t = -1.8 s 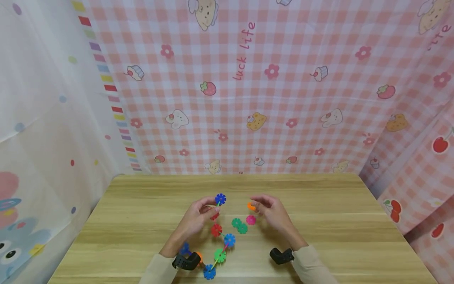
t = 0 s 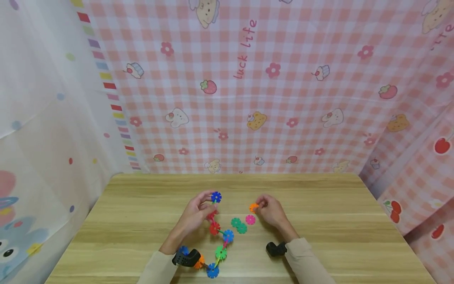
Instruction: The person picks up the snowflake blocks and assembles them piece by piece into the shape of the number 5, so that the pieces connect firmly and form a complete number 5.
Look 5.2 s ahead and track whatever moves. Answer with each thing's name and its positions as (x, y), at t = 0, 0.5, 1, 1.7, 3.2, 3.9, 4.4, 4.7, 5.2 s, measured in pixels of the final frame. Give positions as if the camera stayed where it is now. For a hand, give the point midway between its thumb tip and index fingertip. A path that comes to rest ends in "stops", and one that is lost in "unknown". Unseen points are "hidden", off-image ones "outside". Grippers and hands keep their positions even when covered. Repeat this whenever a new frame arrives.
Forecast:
orange snowflake block: (253, 207) (248, 204) (236, 198) (232, 198) (230, 197) (230, 196) (229, 196) (226, 195) (221, 193)
right hand: (254, 204) (245, 199) (234, 195) (231, 193) (228, 193) (228, 192) (228, 191) (236, 191) (251, 203)

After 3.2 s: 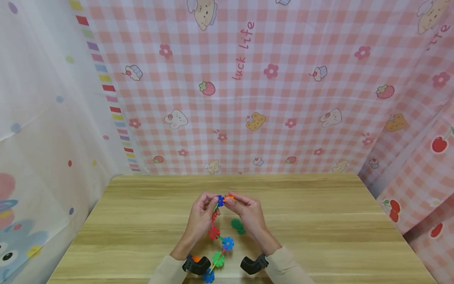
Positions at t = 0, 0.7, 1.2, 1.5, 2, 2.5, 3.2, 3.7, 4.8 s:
orange snowflake block: (229, 198) (229, 197) (229, 197) (225, 196) (221, 194) (216, 193) stops
pink snowflake block: (250, 220) (250, 220) (250, 220) (250, 220) (250, 220) (250, 220) (250, 219) (251, 220) (241, 198)
right hand: (227, 194) (227, 193) (228, 192) (236, 192) (250, 204) (251, 214) (249, 217) (250, 217) (240, 193)

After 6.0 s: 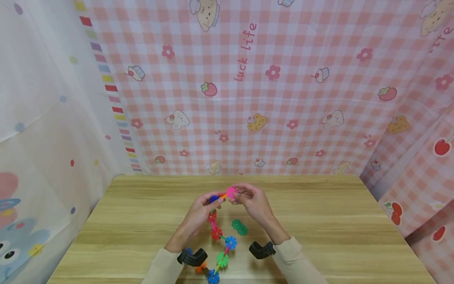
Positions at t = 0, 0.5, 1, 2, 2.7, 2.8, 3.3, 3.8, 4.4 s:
orange snowflake block: (223, 196) (224, 198) (223, 199) (224, 200) (220, 201) (218, 200) (211, 198) (207, 198) (203, 198)
pink snowflake block: (231, 192) (231, 193) (230, 195) (229, 196) (226, 197) (223, 196) (217, 193) (212, 193) (210, 193)
left hand: (223, 194) (224, 195) (225, 196) (225, 197) (221, 196) (220, 195) (214, 193) (211, 191) (210, 191)
right hand: (231, 188) (232, 189) (231, 190) (231, 192) (235, 193) (237, 195) (244, 215) (241, 223) (240, 224)

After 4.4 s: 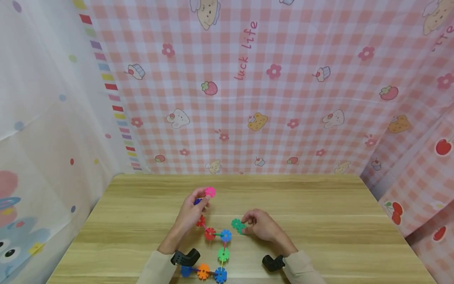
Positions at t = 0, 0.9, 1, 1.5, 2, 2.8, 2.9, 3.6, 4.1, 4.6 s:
multicolored snowflake block chain: (210, 234) (212, 235) (212, 235) (215, 237) (216, 238) (218, 238) (218, 238) (218, 239) (217, 239) (214, 237)
pink snowflake block: (210, 192) (211, 193) (212, 193) (217, 194) (220, 195) (220, 194) (221, 194) (220, 195) (219, 196) (212, 193)
green snowflake block: (242, 228) (241, 215) (239, 211) (229, 200) (229, 196) (228, 196) (228, 197) (227, 197) (226, 197) (221, 193)
left hand: (210, 190) (213, 189) (213, 188) (216, 191) (219, 191) (220, 190) (221, 190) (221, 191) (221, 192) (215, 189)
right hand: (240, 224) (239, 210) (237, 206) (229, 197) (229, 193) (228, 192) (228, 192) (227, 193) (227, 193) (233, 203)

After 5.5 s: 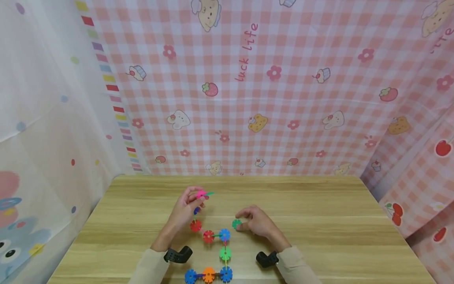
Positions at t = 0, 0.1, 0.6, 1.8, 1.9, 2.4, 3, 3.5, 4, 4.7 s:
pink snowflake block: (201, 194) (201, 194) (202, 194) (207, 195) (208, 195) stops
green snowflake block: (209, 193) (209, 193) (209, 193) (216, 194) stops
green snowflake block: (237, 224) (237, 224) (238, 222) (229, 197) (228, 197) (228, 194) (228, 195) (229, 196) (228, 198) (226, 194)
left hand: (204, 191) (204, 191) (206, 191) (214, 192) (214, 193) (216, 192) stops
right hand: (234, 220) (234, 220) (236, 220) (230, 193) (230, 192) (229, 190) (229, 192) (229, 193) (229, 195) (230, 191)

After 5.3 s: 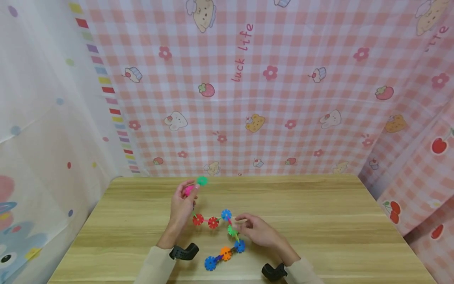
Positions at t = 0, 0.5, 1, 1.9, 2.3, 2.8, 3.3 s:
multicolored snowflake block chain: (213, 222) (213, 220) (233, 223) (243, 226) stops
orange snowflake block: hidden hidden (204, 230) (220, 248) (220, 247) (228, 253) (244, 257)
pink snowflake block: (189, 190) (184, 194) (199, 224) (212, 247) (212, 247) (220, 255) (237, 264)
green snowflake block: (196, 185) (189, 188) (199, 215) (209, 239) (210, 239) (214, 250) (229, 261)
green snowflake block: (202, 181) (194, 183) (201, 207) (207, 231) (206, 233) (208, 244) (221, 260)
left hand: (197, 181) (190, 184) (199, 206) (207, 221) (203, 217) (207, 229) (218, 244)
right hand: (233, 218) (237, 218) (254, 198) (261, 192) (274, 210) (274, 204) (266, 192)

